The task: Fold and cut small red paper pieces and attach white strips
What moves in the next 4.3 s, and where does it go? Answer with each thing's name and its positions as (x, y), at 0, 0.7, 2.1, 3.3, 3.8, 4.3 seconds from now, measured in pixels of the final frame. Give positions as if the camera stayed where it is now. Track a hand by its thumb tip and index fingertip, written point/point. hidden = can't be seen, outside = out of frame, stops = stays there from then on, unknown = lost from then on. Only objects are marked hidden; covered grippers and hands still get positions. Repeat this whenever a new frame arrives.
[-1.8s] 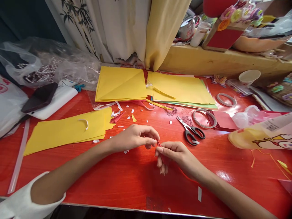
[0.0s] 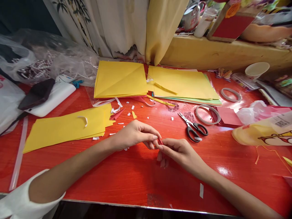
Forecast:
folded red paper piece: (160, 141) (160, 140) (160, 141) (157, 148) (158, 144) (159, 146)
left hand: (158, 138)/(162, 140) (157, 140)/(161, 141) (160, 139)/(159, 143) (158, 139)/(154, 145) (159, 136)/(153, 141) (158, 136)/(153, 141)
right hand: (159, 146)/(157, 155) (162, 143)/(162, 154) (161, 143)/(160, 153) (156, 152)/(156, 161) (157, 148)/(156, 159) (156, 152)/(156, 162)

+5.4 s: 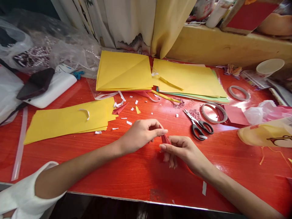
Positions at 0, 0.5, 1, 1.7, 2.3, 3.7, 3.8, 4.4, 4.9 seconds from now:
folded red paper piece: (165, 140) (164, 137) (162, 134) (161, 138) (162, 136) (156, 133) (156, 132) (162, 128) (166, 127)
folded red paper piece: (120, 109) (120, 109) (120, 109) (120, 109) (120, 109) (120, 109) (120, 109) (128, 111) (160, 122)
left hand: (169, 131)/(163, 136) (168, 128)/(161, 135) (166, 130)/(161, 139) (166, 125)/(164, 131) (162, 124)/(159, 128) (123, 111)/(117, 115) (125, 108)/(120, 113) (126, 112)/(123, 113) (168, 129)/(162, 130)
right hand: (160, 145)/(165, 155) (160, 147)/(161, 154) (162, 141)/(165, 151) (166, 137)/(162, 147) (161, 144)/(161, 150) (163, 133)/(168, 143) (162, 134)/(166, 134) (165, 132)/(164, 135) (166, 134)/(164, 135)

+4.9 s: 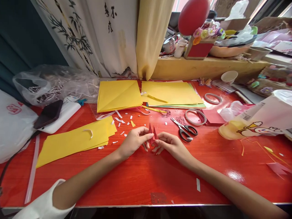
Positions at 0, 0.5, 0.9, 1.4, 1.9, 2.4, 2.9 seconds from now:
folded red paper piece: (155, 134) (158, 135) (156, 135) (159, 132) (159, 134) (153, 136) (153, 141)
folded red paper piece: (151, 131) (151, 136) (151, 142) (153, 138) (153, 139) (150, 144) hidden
left hand: (156, 135)/(153, 137) (155, 135)/(152, 139) (155, 137)/(152, 140) (154, 140)/(157, 139) (154, 142)/(156, 143) (154, 136)/(150, 143) (150, 129)/(152, 129)
right hand: (156, 140)/(155, 141) (154, 142)/(155, 143) (154, 142)/(155, 145) (155, 139)/(153, 143) (154, 142)/(153, 145) (155, 140)/(154, 148) (155, 142)/(158, 152)

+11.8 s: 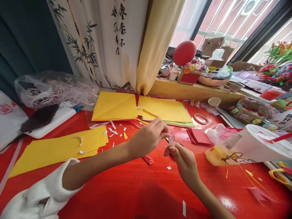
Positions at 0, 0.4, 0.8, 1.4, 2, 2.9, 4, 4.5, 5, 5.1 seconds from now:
folded red paper piece: (135, 151) (135, 151) (135, 151) (135, 151) (154, 140) (161, 143) hidden hidden (164, 144) (163, 142)
roll of white tape: (170, 142) (169, 140) hidden hidden hidden (177, 163) (178, 165) (178, 167) (180, 161) (181, 159)
left hand: (168, 133)/(166, 136) (164, 137)/(163, 141) (144, 140)/(146, 138) (136, 149)/(137, 144) (152, 134)/(153, 138) (162, 142)/(167, 143) (160, 143)/(166, 145) (161, 144)/(166, 146) (156, 137)/(160, 138) (156, 136)/(159, 136)
right hand: (170, 147)/(167, 157) (169, 143)/(167, 142) (166, 145)/(163, 148) (167, 145)/(164, 145) (165, 149)/(163, 150) (169, 146)/(167, 149) (168, 147)/(168, 151) (167, 148)/(168, 153) (173, 142)/(172, 146) (177, 139)/(174, 142)

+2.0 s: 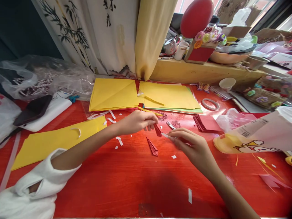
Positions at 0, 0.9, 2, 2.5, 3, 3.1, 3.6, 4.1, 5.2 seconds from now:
folded red paper piece: (157, 130) (166, 133) hidden hidden (169, 134) (168, 132) (169, 132) (168, 121) (167, 132)
roll of white tape: hidden (184, 155) (185, 156) (185, 158) (188, 152) (189, 150) (181, 146) (182, 153) (196, 187)
left hand: (155, 123)/(156, 127) (166, 132)/(173, 132) (165, 133)/(171, 134) (166, 134)/(171, 135) (160, 126)/(164, 127) (159, 125)/(163, 125) (165, 129)/(167, 127) (166, 126)/(162, 128) (168, 127)/(168, 124)
right hand: (171, 139)/(168, 141) (176, 137)/(173, 139) (174, 137)/(173, 141) (172, 138)/(173, 144) (180, 131)/(178, 136) (184, 128)/(181, 131) (178, 132)/(182, 122) (180, 131)/(177, 128) (174, 153)/(175, 159)

